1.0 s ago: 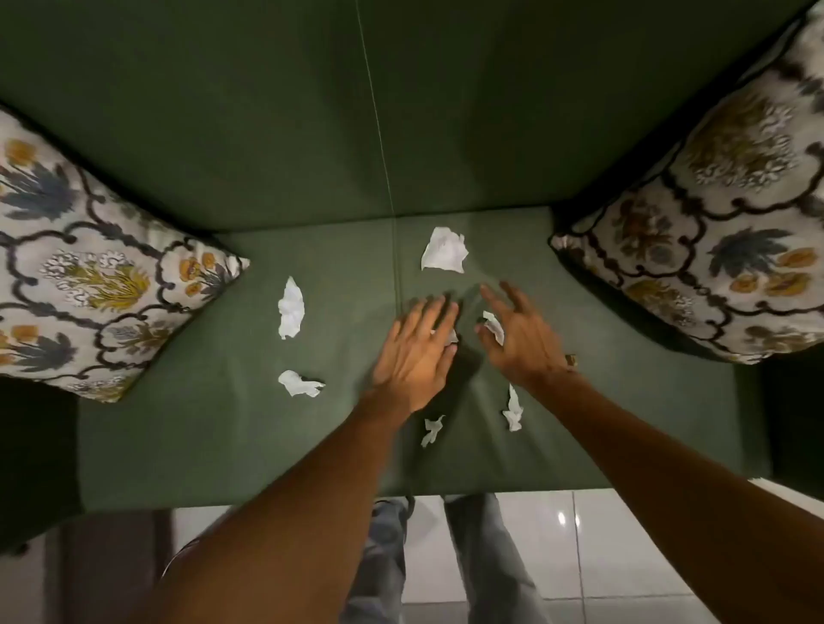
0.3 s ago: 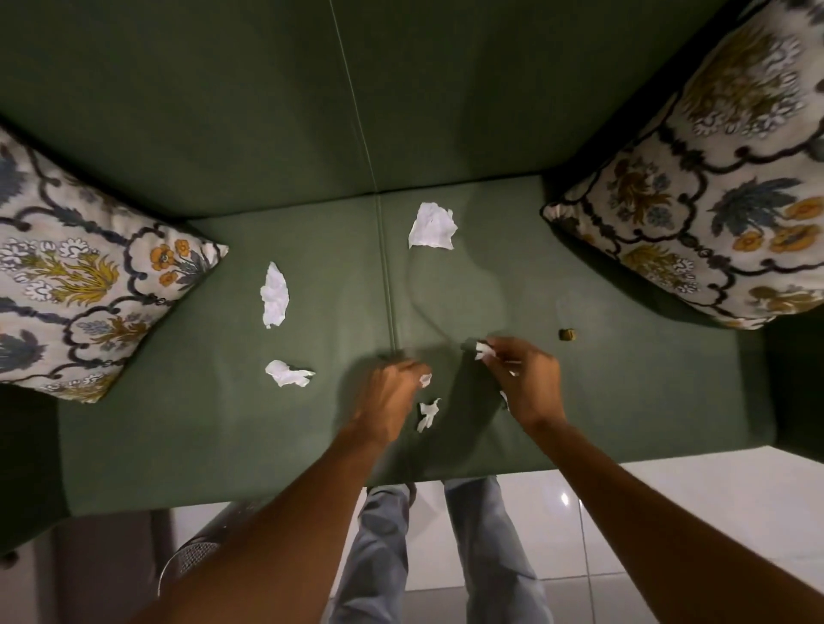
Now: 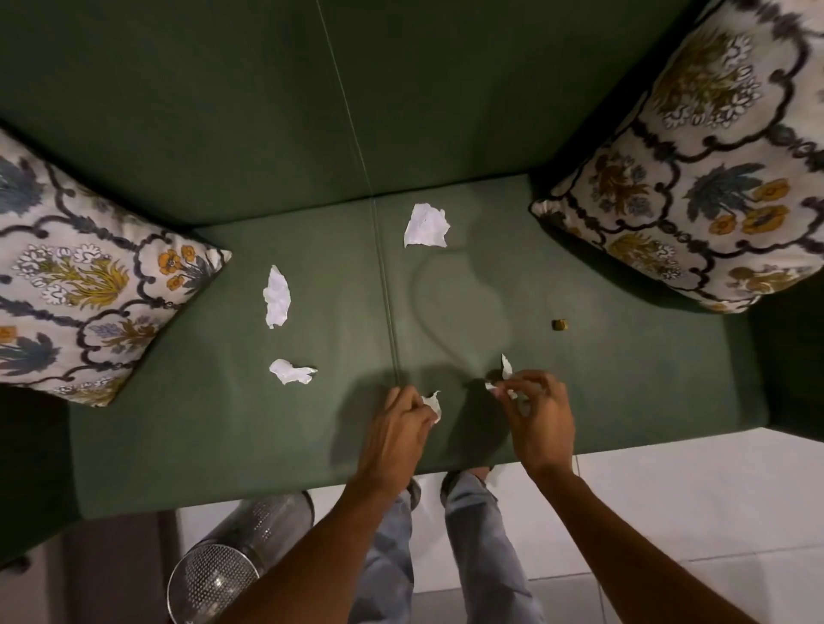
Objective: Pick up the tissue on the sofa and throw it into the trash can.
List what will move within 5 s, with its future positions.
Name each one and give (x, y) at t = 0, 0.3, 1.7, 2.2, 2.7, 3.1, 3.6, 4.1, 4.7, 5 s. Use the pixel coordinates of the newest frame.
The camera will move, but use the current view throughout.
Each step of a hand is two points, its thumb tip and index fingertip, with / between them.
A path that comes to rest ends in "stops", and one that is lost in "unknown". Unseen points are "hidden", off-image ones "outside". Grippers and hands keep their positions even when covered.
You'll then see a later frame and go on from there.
small twisted white tissue: (433, 405) (441, 414) outside hidden hidden hidden hidden hidden hidden hidden
narrow twisted white tissue: (507, 371) (495, 372) outside hidden hidden hidden hidden hidden hidden hidden
bent crumpled white tissue: (292, 372) (292, 372) (292, 372) (292, 372) (292, 372) (300, 372) (329, 362) (454, 262) (444, 289) (383, 323)
long white tissue: (277, 297) (277, 297) (277, 297) (277, 297) (277, 297) (274, 301) (343, 300) (539, 305) (525, 313) (443, 305)
wide squarish white tissue: (426, 226) (426, 226) (426, 226) (426, 226) (426, 226) (426, 226) (426, 226) (426, 226) (429, 270) (361, 307)
left hand: (429, 417)/(431, 412) (431, 421)/(435, 418) outside/(188, 623) outside/(155, 606) (234, 476)/(226, 452) (289, 391)/(278, 356) (305, 365)/(310, 358) (435, 269)/(434, 268) (422, 288)/(432, 279) (360, 329)/(367, 316)
right hand: (494, 394)/(499, 391) (491, 391)/(493, 385) (217, 602)/(207, 582) (197, 596)/(176, 585) (287, 429)/(274, 410) (291, 320)/(259, 293) (338, 315)/(335, 315) (536, 317)/(540, 316) (523, 331)/(525, 324) (442, 322)/(440, 316)

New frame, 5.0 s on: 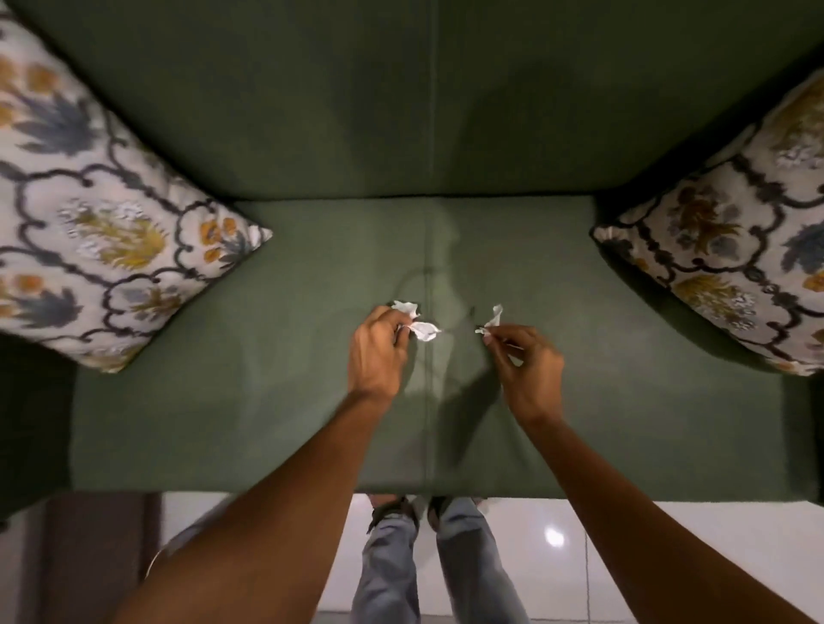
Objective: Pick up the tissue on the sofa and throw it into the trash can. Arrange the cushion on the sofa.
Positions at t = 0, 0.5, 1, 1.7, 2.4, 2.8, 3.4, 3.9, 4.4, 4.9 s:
bent crumpled white tissue: (424, 331) (266, 483) (170, 614) hidden hidden hidden hidden hidden hidden hidden
long white tissue: (491, 322) (288, 434) (175, 595) hidden hidden hidden hidden hidden hidden hidden
wide squarish white tissue: (404, 310) (237, 485) hidden hidden hidden hidden hidden hidden hidden hidden
floral patterned cushion: (97, 219) (97, 219) (97, 219) (97, 219) (104, 188) (155, 139) (258, 176) (213, 208) stops
floral patterned cushion: (734, 238) (734, 238) (734, 238) (734, 238) (734, 238) (734, 238) (734, 238) (734, 238) (734, 238) outside
left hand: (401, 333)/(412, 320) (237, 499)/(239, 491) outside (120, 603)/(121, 592) (12, 343)/(17, 353) outside/(23, 256) (54, 200)/(81, 216) (294, 281)/(311, 316) (781, 217)/(676, 191) outside/(732, 167)
right hand: (491, 339)/(489, 333) (283, 459)/(285, 447) (161, 619)/(167, 600) (159, 581)/(159, 545) (109, 295)/(176, 252) (103, 150)/(206, 118) (231, 218)/(311, 192) (468, 240)/(525, 227) outside outside

